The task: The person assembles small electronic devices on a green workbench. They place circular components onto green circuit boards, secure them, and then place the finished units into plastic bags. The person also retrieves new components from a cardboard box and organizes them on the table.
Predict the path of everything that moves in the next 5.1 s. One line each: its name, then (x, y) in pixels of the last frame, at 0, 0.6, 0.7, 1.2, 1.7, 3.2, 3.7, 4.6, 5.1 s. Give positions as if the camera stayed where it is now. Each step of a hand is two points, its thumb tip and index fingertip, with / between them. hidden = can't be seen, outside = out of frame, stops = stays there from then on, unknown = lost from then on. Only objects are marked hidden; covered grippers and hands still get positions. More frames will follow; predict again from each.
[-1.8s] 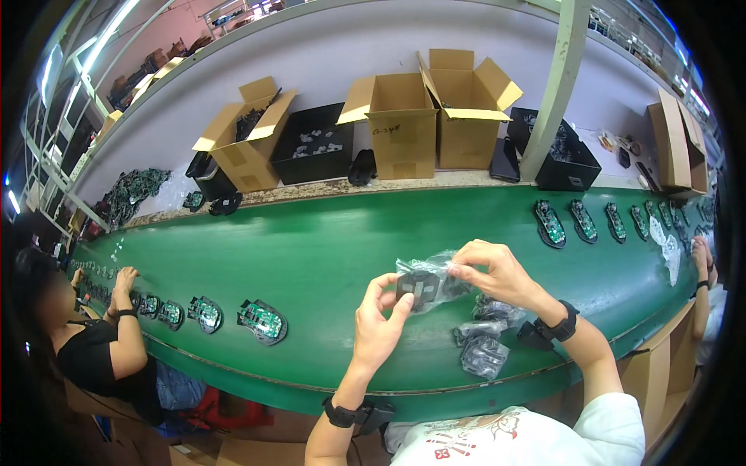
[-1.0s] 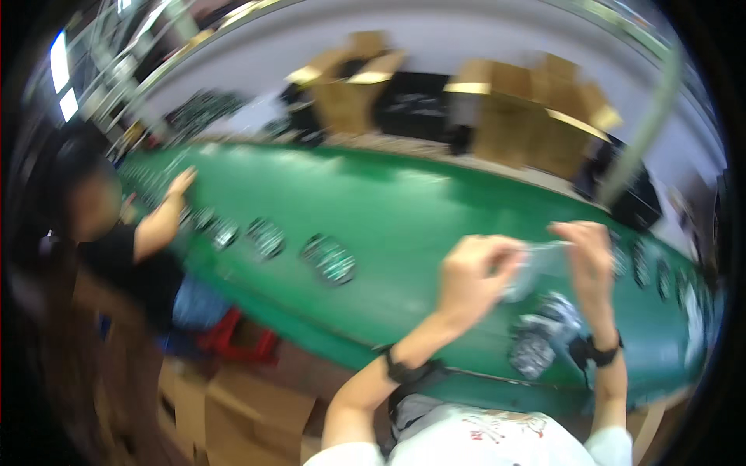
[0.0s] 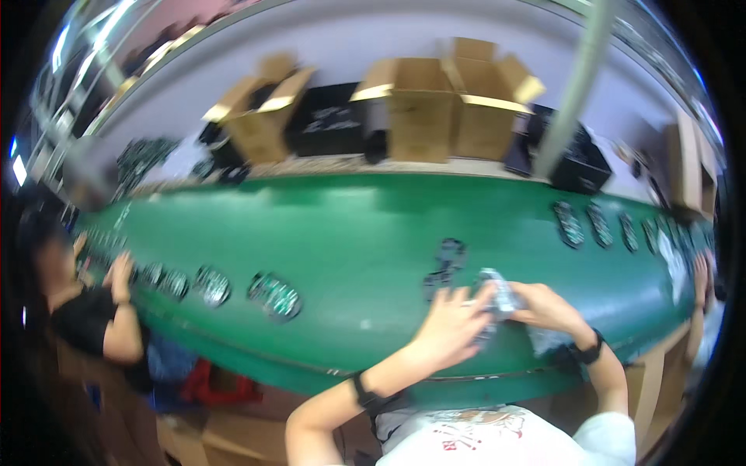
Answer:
clear plastic bag: (545, 338) (508, 336) (517, 326) (519, 340) hidden (557, 257) (563, 260) (486, 341) (488, 375)
clear bag of black parts: (495, 294) (476, 277) (496, 266) (504, 285) (489, 274) (518, 251) (564, 243) hidden hidden
clear bag of black parts: (476, 324) (476, 324) (476, 324) hidden hidden hidden hidden (435, 277) (474, 301)
left hand: (473, 347)/(479, 318) (425, 337)/(428, 284) (433, 333)/(438, 277) (453, 302)/(455, 265) (456, 275)/(464, 255) (500, 319)/(496, 264) (458, 314)/(451, 286) (427, 282)/(417, 275) (468, 324)/(454, 287)
right hand: (506, 317)/(501, 287) (475, 303)/(463, 273) (487, 282)/(481, 265) (488, 292)/(481, 275) (484, 302)/(475, 289) (567, 205)/(558, 187) (584, 211)/(579, 189) (477, 304)/(482, 259) (472, 321)/(476, 288)

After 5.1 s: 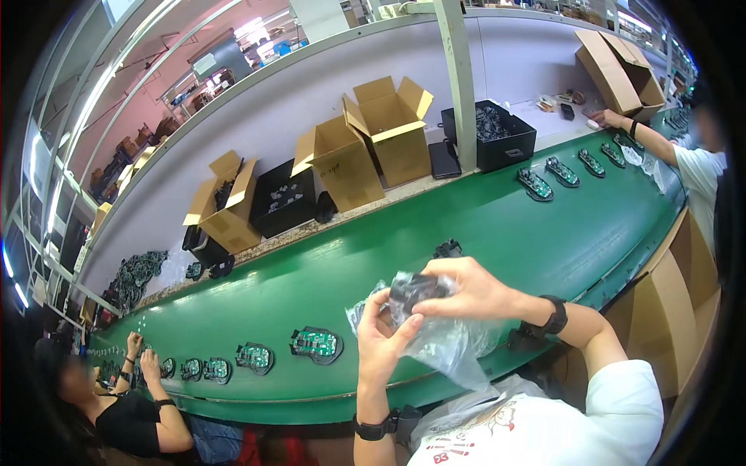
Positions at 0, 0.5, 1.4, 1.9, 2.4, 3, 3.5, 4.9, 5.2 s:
clear plastic bag: (455, 349) (485, 328) (486, 253) (469, 246) (449, 226) (483, 231) (482, 271) (462, 299) (472, 293)
clear bag of black parts: (414, 296) (434, 283) (424, 255) (427, 232) (425, 220) (435, 221) (433, 265) (419, 277) (433, 269)
left hand: (419, 316)/(399, 293) (410, 294)/(407, 298) (413, 281)/(381, 249) (375, 321)/(339, 300) outside (426, 274)/(398, 246) (407, 277)/(405, 272) (404, 286)/(395, 272) (409, 291)/(401, 272)
right hand: (417, 312)/(414, 286) (437, 271)/(435, 268) (435, 234)/(417, 218) (423, 211)/(421, 208) (409, 198)/(404, 184) (456, 197)/(432, 211) (434, 226)/(437, 233) (446, 258)/(452, 254) (456, 259)/(461, 253)

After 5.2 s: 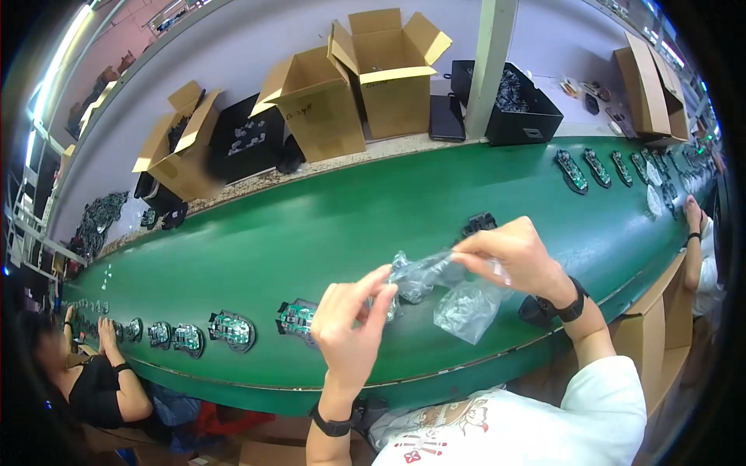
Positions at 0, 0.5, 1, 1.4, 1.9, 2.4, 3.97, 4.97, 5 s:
clear plastic bag: (469, 310) (490, 315) (493, 312) (508, 264) (504, 287) (541, 243) (500, 336) (512, 313) (515, 310)
clear bag of black parts: (425, 270) (427, 289) (435, 283) (457, 255) (484, 255) (528, 208) hidden hidden hidden
clear bag of black parts: (328, 312) (328, 312) (328, 312) (328, 312) (328, 312) (328, 312) (427, 286) (453, 256) (462, 255)
left hand: (389, 292)/(382, 269) (391, 294)/(385, 267) (411, 297)/(396, 260) (436, 266)/(429, 267) (467, 263)/(454, 258) (431, 327)/(427, 278) (440, 294)/(365, 229) (468, 281)/(460, 221) (463, 282)/(446, 218)
right hand: (457, 262)/(465, 254) (459, 285)/(480, 270) (454, 274)/(478, 262) (481, 211)/(500, 207) (483, 229)/(480, 213) (551, 192)/(549, 193) (453, 309)/(452, 296) (475, 263)/(469, 250) (481, 253)/(473, 246)

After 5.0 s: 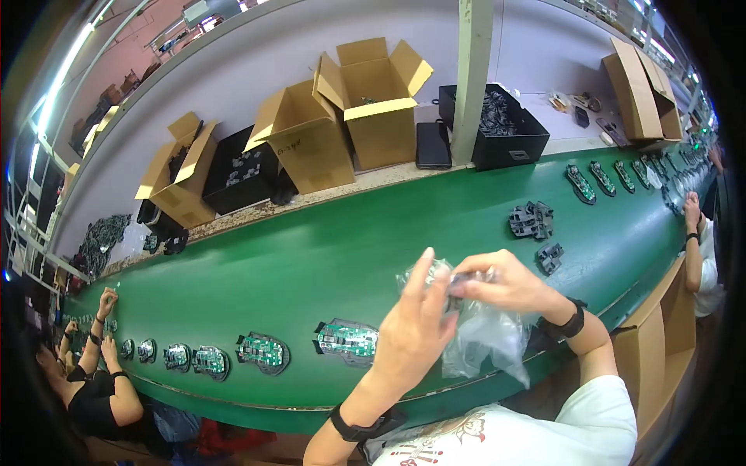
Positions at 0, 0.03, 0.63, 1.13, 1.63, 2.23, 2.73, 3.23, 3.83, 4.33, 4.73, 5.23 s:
clear plastic bag: (490, 340) (492, 338) (496, 334) (494, 327) (504, 325) (531, 315) (520, 318) (494, 372) (489, 360) (531, 329) (515, 320) (529, 324)
clear bag of black parts: (434, 287) (442, 286) (441, 302) (446, 271) (461, 287) (509, 300) hidden hidden hidden hidden hidden hidden
clear bag of black parts: (418, 356) (418, 356) (418, 356) (418, 356) (418, 356) (418, 356) (423, 352) (404, 322) (427, 329) (444, 315) (473, 313) (483, 304)
black plastic part: hidden hidden hidden hidden hidden (459, 303) (507, 248) (565, 229) stops
left hand: (447, 311)/(431, 260) (442, 312)/(418, 257) (428, 311)/(431, 287) (452, 320)/(441, 300) (446, 295)/(451, 284) (429, 371)/(438, 327) (419, 372)/(414, 336) (420, 332)/(370, 304) (438, 354)/(413, 313) (416, 337)/(436, 296) (456, 315)/(460, 282) (441, 315)/(451, 282)
right hand: (451, 294)/(448, 281) (457, 286)/(451, 277) (466, 291)/(454, 280) (481, 272)/(471, 264) (496, 277)/(502, 272) (509, 269)/(528, 274) (486, 282)/(471, 255) (439, 349)/(451, 328) (435, 331)/(437, 325) (471, 318)/(461, 274) (494, 296)/(498, 282) (502, 280)/(492, 264)

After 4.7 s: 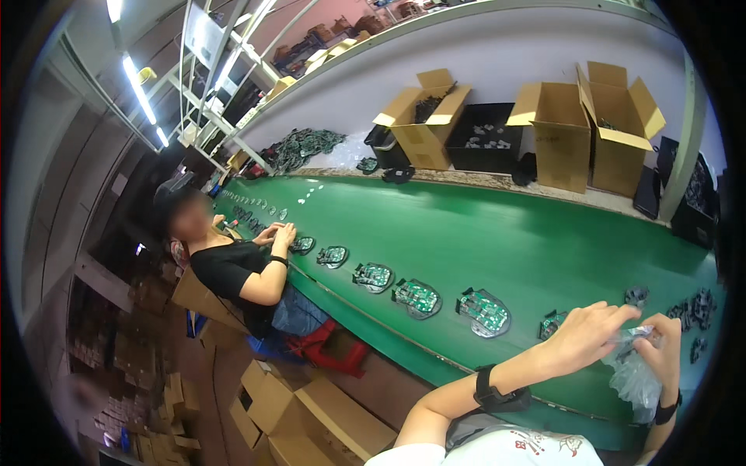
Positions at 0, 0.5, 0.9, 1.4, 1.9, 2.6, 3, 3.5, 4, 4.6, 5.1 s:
clear plastic bag: (635, 379) (644, 385) (667, 376) (674, 359) (674, 326) (608, 330) (634, 373) (599, 367) (607, 379) (591, 333) (604, 337)
clear bag of black parts: (627, 341) (637, 337) (657, 298) (655, 305) (599, 282) (608, 298) (604, 285) (588, 291) (591, 295) (601, 325) (613, 334)
left hand: (611, 341)/(630, 313) (602, 335)/(622, 312) (638, 300)/(634, 293) (627, 364)/(641, 307) (590, 277)/(601, 274) (610, 308)/(612, 301) (599, 300)/(582, 322) (604, 327)/(579, 331) (588, 339)/(568, 340) (591, 362)/(587, 355) (608, 382)/(603, 375)
right hand: (637, 347)/(645, 336) (651, 333)/(652, 315) (671, 318)/(671, 303) (668, 285)/(659, 299) (687, 236)/(674, 238) (605, 310)/(619, 300) (631, 317)/(623, 299) (601, 344)/(596, 316) (598, 346)/(582, 336) (577, 336)/(571, 329) (602, 308)/(583, 305)

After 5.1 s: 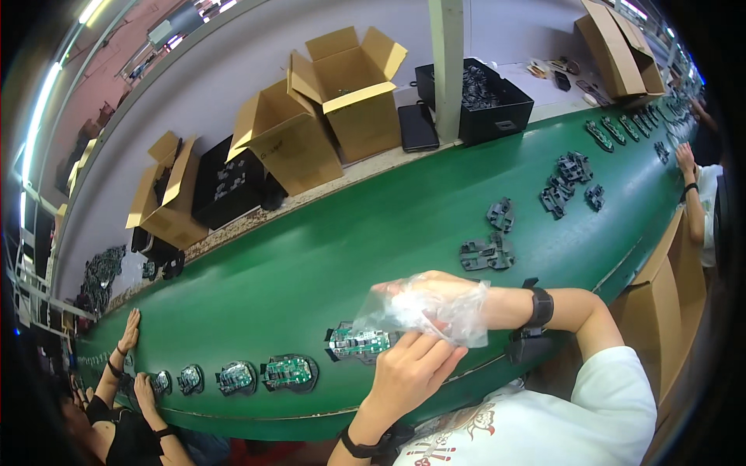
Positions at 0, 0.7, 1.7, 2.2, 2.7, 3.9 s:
clear plastic bag: (420, 310) (409, 322) hidden hidden hidden hidden
clear bag of black parts: (420, 312) (404, 322) (373, 326) (402, 334) (423, 333) hidden
black plastic part: (485, 253) (485, 253) (601, 193) (598, 183) stops
left hand: (456, 350)/(443, 351) (415, 342)/(403, 353) (347, 340)/(336, 351) (385, 351)/(373, 362) (410, 402)/(417, 385) (390, 370)/(387, 357)
right hand: (391, 291)/(373, 298) (415, 342)/(392, 324) (550, 174)/(556, 155) (407, 357)/(385, 312) (423, 382)/(417, 363) (573, 423)/(574, 420)

